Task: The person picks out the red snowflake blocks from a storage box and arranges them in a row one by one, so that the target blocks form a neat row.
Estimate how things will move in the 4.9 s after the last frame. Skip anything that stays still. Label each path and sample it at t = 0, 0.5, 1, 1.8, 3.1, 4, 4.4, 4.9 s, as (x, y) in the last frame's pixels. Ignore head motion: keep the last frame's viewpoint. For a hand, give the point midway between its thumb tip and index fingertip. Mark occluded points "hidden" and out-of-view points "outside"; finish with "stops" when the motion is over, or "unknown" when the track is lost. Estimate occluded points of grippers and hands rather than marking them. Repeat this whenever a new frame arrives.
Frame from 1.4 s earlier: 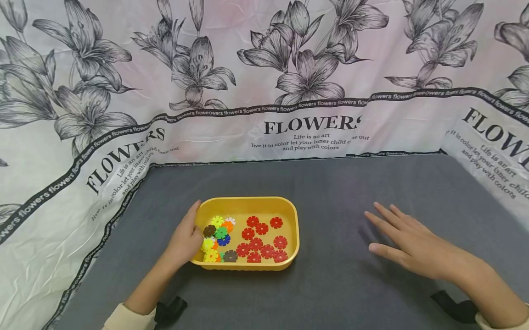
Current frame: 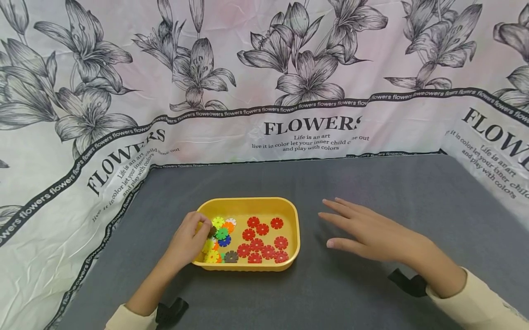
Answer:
red snowflake block: (243, 250) (243, 250) (243, 250) (244, 252) (250, 254) (254, 243) (263, 229) (274, 216)
left hand: (215, 224) (218, 229) (214, 220) (205, 215) stops
right hand: (326, 229) (297, 229) (273, 240) (248, 258) (254, 257) (258, 240) (268, 226) (280, 212)

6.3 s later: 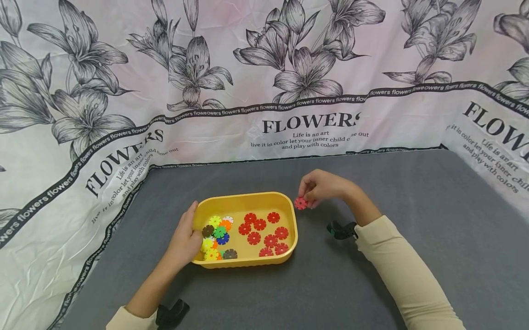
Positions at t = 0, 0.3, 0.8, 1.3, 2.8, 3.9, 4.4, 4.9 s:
red snowflake block: (266, 252) (266, 252) (266, 252) (266, 252) (265, 248) (260, 243) (260, 234) (268, 227)
right hand: (307, 199) (309, 203) (312, 204) (302, 192) (269, 248) (264, 236) (267, 229) (274, 224)

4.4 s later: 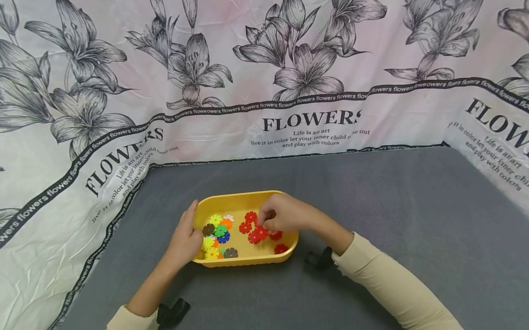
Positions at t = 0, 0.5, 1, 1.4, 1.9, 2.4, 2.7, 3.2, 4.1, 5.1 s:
red snowflake block: (260, 233) (269, 225) (279, 221) (290, 213) (309, 205) (325, 206) (326, 208) (323, 209) (319, 209) (318, 209)
right hand: (267, 227) (275, 222) (283, 216) (296, 208) (316, 200) (332, 201) (333, 204) (329, 204) (326, 204) (313, 203)

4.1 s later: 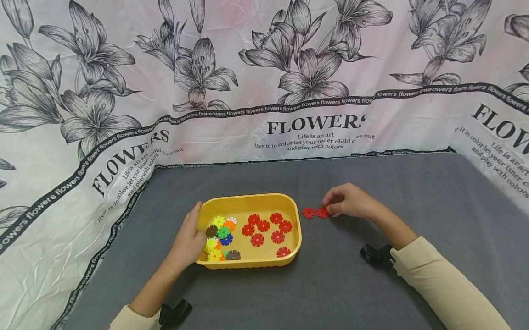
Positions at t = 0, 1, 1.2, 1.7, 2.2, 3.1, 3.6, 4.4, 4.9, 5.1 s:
red snowflake block: (278, 237) (278, 237) (278, 237) (275, 239) (271, 241) (267, 239) (267, 225) (276, 217) (291, 207) (300, 202)
right hand: (329, 208) (316, 207) (297, 217) (282, 251) (284, 252) (272, 233) (274, 221) (284, 214) (298, 204) (307, 200)

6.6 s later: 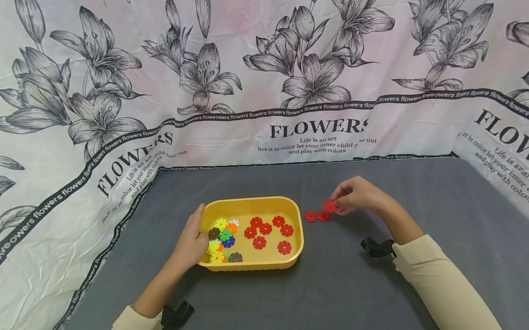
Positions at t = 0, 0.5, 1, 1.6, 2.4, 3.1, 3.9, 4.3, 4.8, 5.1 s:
red snowflake block: (330, 206) (335, 212) stops
right hand: (337, 203) (341, 208) (341, 209) (337, 215) (337, 215) (295, 213) (287, 250) (286, 251) (281, 250) (279, 248)

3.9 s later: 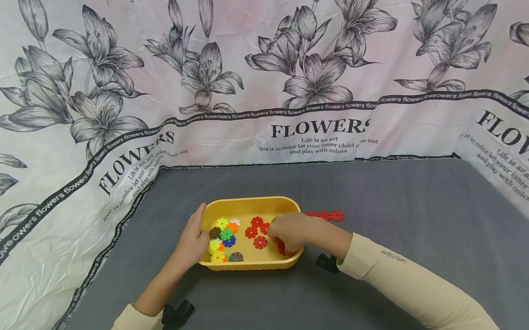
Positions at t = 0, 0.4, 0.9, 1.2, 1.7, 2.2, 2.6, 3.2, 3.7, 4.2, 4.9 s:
red snowflake block: (282, 247) (281, 249) (280, 252) (278, 251) (274, 247) (270, 238) (272, 231) (288, 215) (306, 211) (324, 204) (338, 204)
right hand: (288, 250) (287, 251) (282, 250) (280, 248) (277, 242) (275, 232) (279, 225) (295, 211) (314, 207) (333, 200) (347, 201)

